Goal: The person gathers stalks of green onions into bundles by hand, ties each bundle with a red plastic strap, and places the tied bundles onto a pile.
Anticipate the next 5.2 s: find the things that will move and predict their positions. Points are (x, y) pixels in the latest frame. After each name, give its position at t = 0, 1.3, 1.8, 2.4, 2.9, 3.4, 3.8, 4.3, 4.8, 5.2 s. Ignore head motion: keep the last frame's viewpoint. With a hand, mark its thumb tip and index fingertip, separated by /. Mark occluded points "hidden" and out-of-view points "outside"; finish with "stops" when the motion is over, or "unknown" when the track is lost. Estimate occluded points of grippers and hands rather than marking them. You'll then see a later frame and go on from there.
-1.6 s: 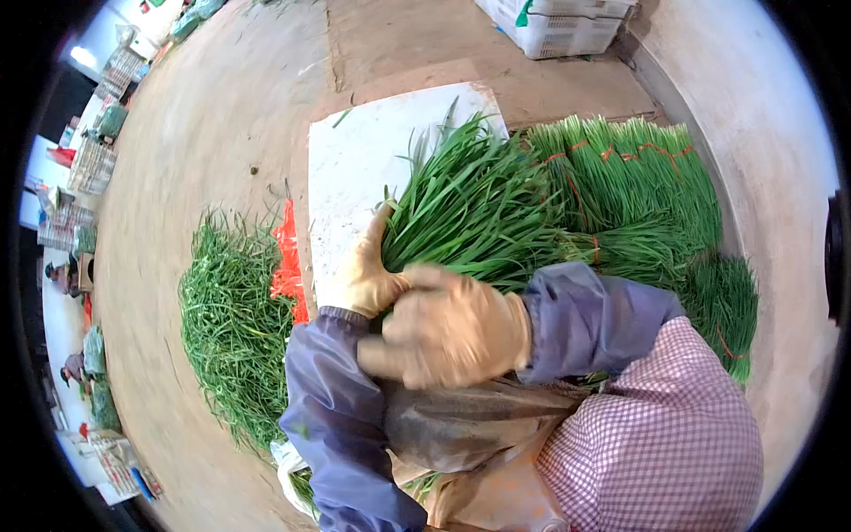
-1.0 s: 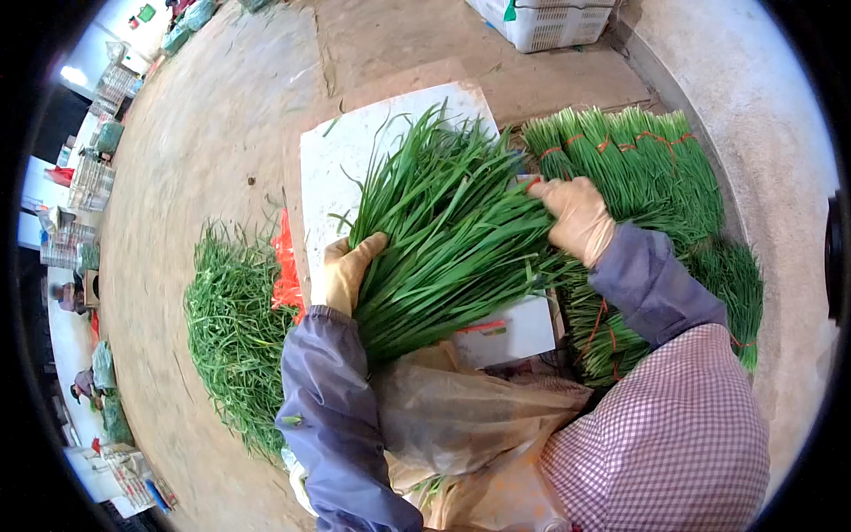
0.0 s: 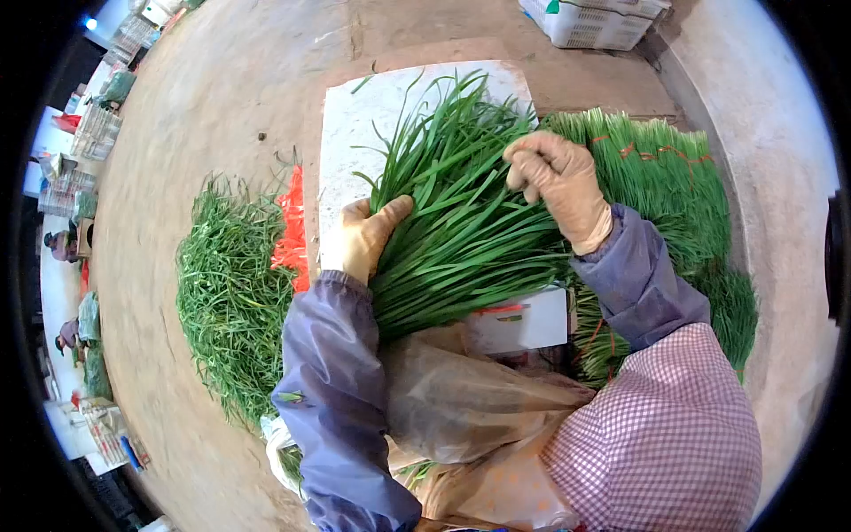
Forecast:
green onion bundle tied with red strap: (449, 233) (344, 249) (290, 374) (399, 527) (378, 521) (368, 524) stops
left hand: (402, 198)/(402, 211) (310, 359)/(297, 307) (277, 445)/(315, 411) outside/(318, 475) outside/(300, 496) outside/(297, 507) (308, 529)/(301, 504) (310, 526)/(306, 508) (312, 529)/(306, 508) outside/(305, 499)
right hand: (514, 158)/(509, 159) (553, 183)/(549, 169) (358, 442)/(300, 488) outside/(359, 508) outside outside outside outside outside outside

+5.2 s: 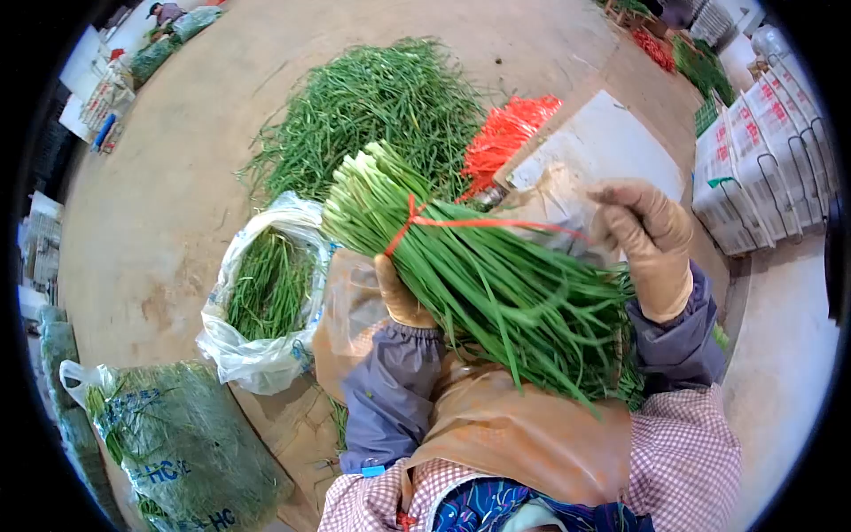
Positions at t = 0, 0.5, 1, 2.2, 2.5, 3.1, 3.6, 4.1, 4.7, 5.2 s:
green onion bundle tied with red strap: (476, 277) (456, 297) (452, 299) (452, 291) (453, 290) (447, 285) (444, 293) (457, 293) (464, 297) (456, 292)
left hand: (370, 261)/(419, 213) (353, 289)/(394, 223) (353, 300)/(393, 231) (362, 291)/(404, 235) (366, 292)/(409, 232) (387, 276)/(425, 238) (386, 291)/(422, 237) (413, 290)/(427, 242) (428, 283)/(436, 247) (424, 293)/(434, 246)
right hand: (604, 216)/(598, 199) (407, 215)/(407, 191) (404, 223)/(412, 206) (385, 220)/(384, 204) (488, 62)/(472, 81) (384, 228)/(384, 205) (391, 149)/(378, 121) (387, 201)/(375, 190) (404, 219)/(375, 199) (403, 169)/(402, 147)

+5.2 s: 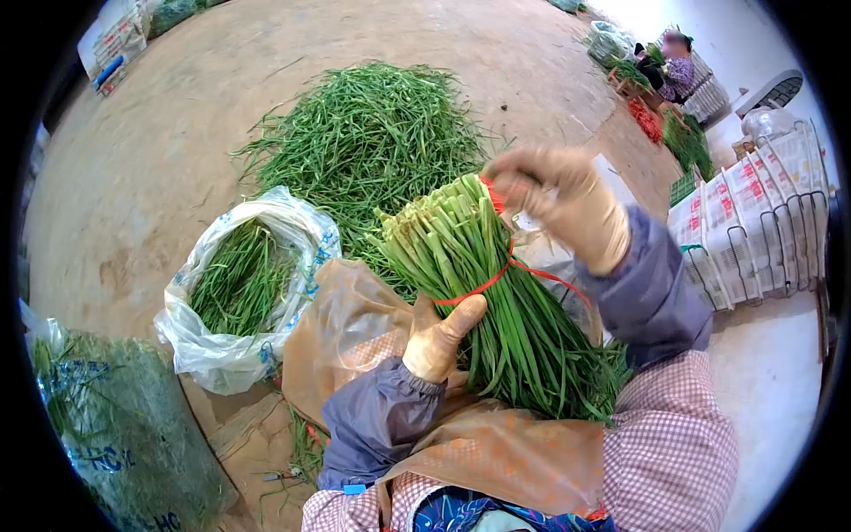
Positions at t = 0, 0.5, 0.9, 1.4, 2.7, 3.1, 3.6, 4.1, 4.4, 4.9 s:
green onion bundle tied with red strap: (503, 306) (510, 312) (508, 317) (502, 331) (469, 292) (493, 310) (483, 302) (524, 306) (538, 309) (561, 314)
left hand: (483, 302)/(479, 263) (502, 317)/(492, 277) (503, 315)/(490, 276) (500, 304)/(457, 278) (453, 268)/(447, 244) (431, 258)/(463, 251) (436, 264)/(464, 257) (534, 286)/(492, 250) (521, 290)/(455, 230) (428, 177)/(424, 170)
right hand: (499, 186)/(496, 167) (493, 235)/(490, 219) (519, 113)/(506, 126) (449, 262)/(465, 233) (479, 335)/(496, 316) (635, 234)/(616, 251) (500, 399)/(493, 398) (528, 325)/(517, 228) (571, 324)/(543, 236) (594, 330)/(557, 258)

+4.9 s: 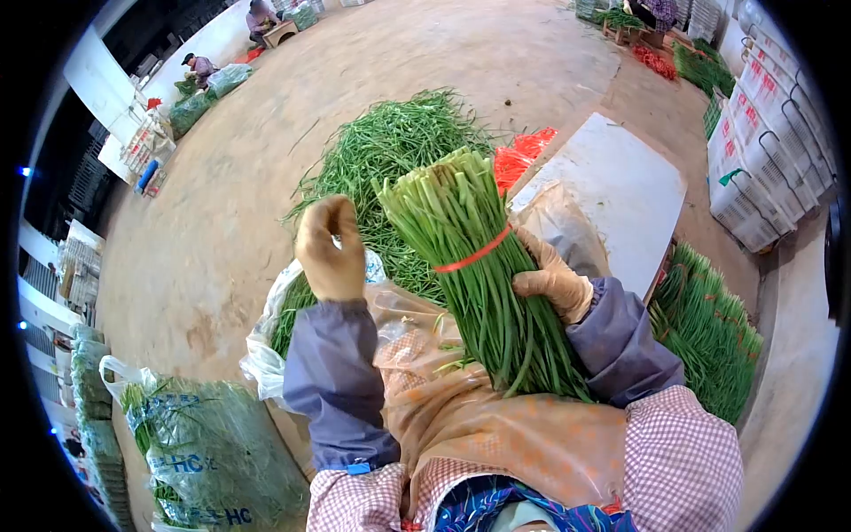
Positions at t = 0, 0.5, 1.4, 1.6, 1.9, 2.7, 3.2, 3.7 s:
green onion bundle tied with red strap: (492, 279) (493, 276) (500, 279) (509, 291) (614, 256) (692, 328) (686, 322) hidden
left hand: (346, 206)/(343, 202) (360, 186)/(363, 178) (455, 184)/(438, 158) (438, 178)/(430, 170) (352, 104)/(356, 102) (461, 188)/(460, 188) (460, 227)/(459, 227) (442, 247)/(440, 242)
right hand: (517, 286)/(489, 230) (513, 288)/(495, 227) (509, 291)/(505, 231) (506, 298)/(498, 240) (625, 270)/(607, 210) (680, 339)/(688, 307) (679, 331)/(687, 304) (614, 173)/(613, 173)

